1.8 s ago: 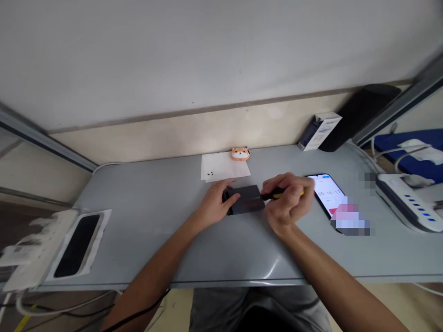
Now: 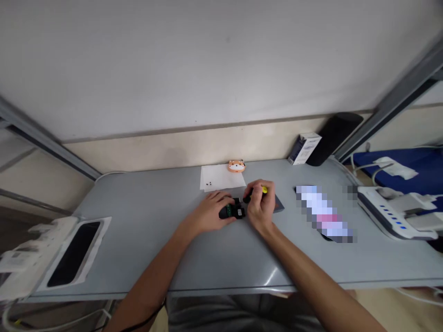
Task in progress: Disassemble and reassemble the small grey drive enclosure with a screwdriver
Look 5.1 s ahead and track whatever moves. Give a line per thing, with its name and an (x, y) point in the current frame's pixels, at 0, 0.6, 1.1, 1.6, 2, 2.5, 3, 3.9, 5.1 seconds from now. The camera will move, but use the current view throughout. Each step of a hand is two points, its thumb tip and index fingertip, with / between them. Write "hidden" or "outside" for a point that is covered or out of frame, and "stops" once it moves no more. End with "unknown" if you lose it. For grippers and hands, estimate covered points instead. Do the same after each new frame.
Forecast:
black and yellow screwdriver: (253, 196) (247, 182) (248, 185) (250, 186) (250, 185) (246, 177) stops
right hand: (257, 185)/(254, 190) (251, 168)/(249, 173) (253, 175)/(248, 180) (253, 175)/(249, 179) (255, 173)/(250, 179) (247, 167)/(243, 169) (252, 163)/(244, 174) (255, 162)/(249, 169) (255, 161)/(249, 168)

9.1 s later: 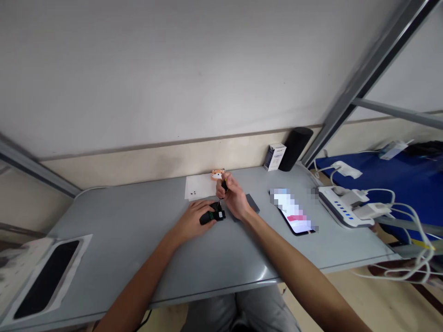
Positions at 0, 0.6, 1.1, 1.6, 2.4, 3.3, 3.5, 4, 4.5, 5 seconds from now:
black and yellow screwdriver: (224, 184) (223, 188) (225, 188) (224, 189) (224, 189) (226, 188) (226, 187) (226, 187) (226, 186) (242, 177)
left hand: (213, 219)/(215, 214) (214, 221)/(215, 215) (214, 222)/(216, 215) (213, 222)/(216, 209) (215, 222)/(215, 216) (215, 222)/(216, 215) (215, 222)/(215, 214) (215, 220)/(215, 212) (213, 216)/(215, 211) (209, 191)/(209, 194)
right hand: (226, 174)/(224, 181) (225, 173)/(224, 181) (228, 174)/(224, 187) (227, 175)/(223, 188) (228, 176)/(223, 189) (229, 174)/(225, 187) (230, 174)/(225, 187) (231, 174)/(226, 188) (232, 173)/(226, 186) (254, 161)/(247, 173)

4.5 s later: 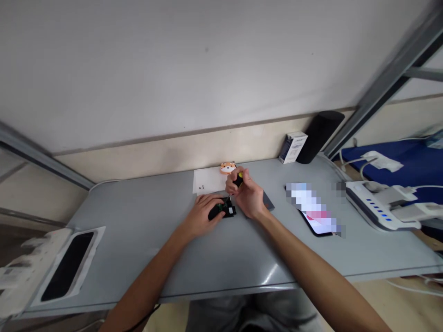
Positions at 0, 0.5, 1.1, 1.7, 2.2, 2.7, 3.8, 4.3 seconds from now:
black and yellow screwdriver: (237, 181) (255, 171) (229, 181) (219, 182) (221, 180) (221, 182) stops
left hand: (222, 212)/(225, 206) (218, 185)/(217, 188) (206, 197)/(206, 204) (208, 201)/(210, 205) stops
right hand: (244, 167)/(236, 181) (269, 153)/(261, 167) (235, 165)/(231, 179) (222, 166)/(219, 182) (224, 165)/(222, 181) (223, 167)/(221, 183) stops

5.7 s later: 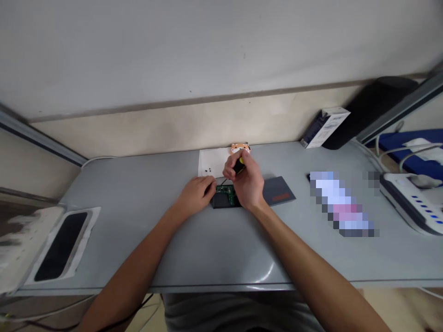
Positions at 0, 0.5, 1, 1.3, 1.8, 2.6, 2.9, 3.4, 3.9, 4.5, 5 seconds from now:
black and yellow screwdriver: (237, 168) (237, 168) (244, 163) (253, 159) (283, 150) (302, 180) (280, 182) (265, 185) (257, 187) stops
grey enclosure cover with red lettering: (278, 191) (278, 191) (278, 191) (278, 191) (278, 191) (280, 200) (265, 193) (250, 191) (245, 192) (245, 190) (245, 187)
grey enclosure base shell: (224, 198) (224, 200) (225, 199) (227, 197) (227, 197) (231, 197) (224, 194) (219, 192) (224, 192) (218, 192) (218, 190)
green circuit board: (228, 194) (227, 195) (229, 194) (230, 194) (230, 194) (233, 194) (226, 190) (238, 225) (235, 220) stops
left hand: (215, 184)/(215, 191) (215, 184)/(214, 191) (215, 185)/(218, 186) (217, 185)/(219, 186) (219, 170)/(220, 172) (238, 200)/(240, 177) (229, 200)/(231, 175) (243, 235)/(252, 211) (220, 202)/(223, 193) (209, 202)/(208, 191) (208, 199)/(208, 186)
right hand: (245, 148)/(235, 168) (244, 148)/(234, 167) (253, 143)/(245, 162) (269, 135)/(259, 156) (303, 124)/(287, 144) (286, 172)/(282, 180) (271, 181)/(263, 178) (254, 183)/(249, 180) (248, 185)/(245, 181) (254, 186)/(246, 181) (255, 184)/(246, 182)

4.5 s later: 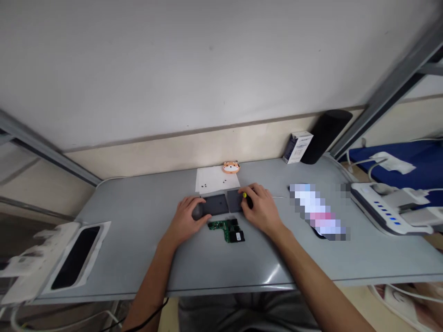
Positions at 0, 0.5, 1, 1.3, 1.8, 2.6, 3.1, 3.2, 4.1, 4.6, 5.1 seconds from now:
left hand: (206, 213)/(206, 203) (206, 211)/(205, 199) (220, 230)/(220, 224) (224, 228)/(224, 222) (214, 210)/(213, 208) (200, 206)/(203, 202) (198, 206)/(204, 206) (198, 207)/(203, 207) (195, 203)/(200, 196) stops

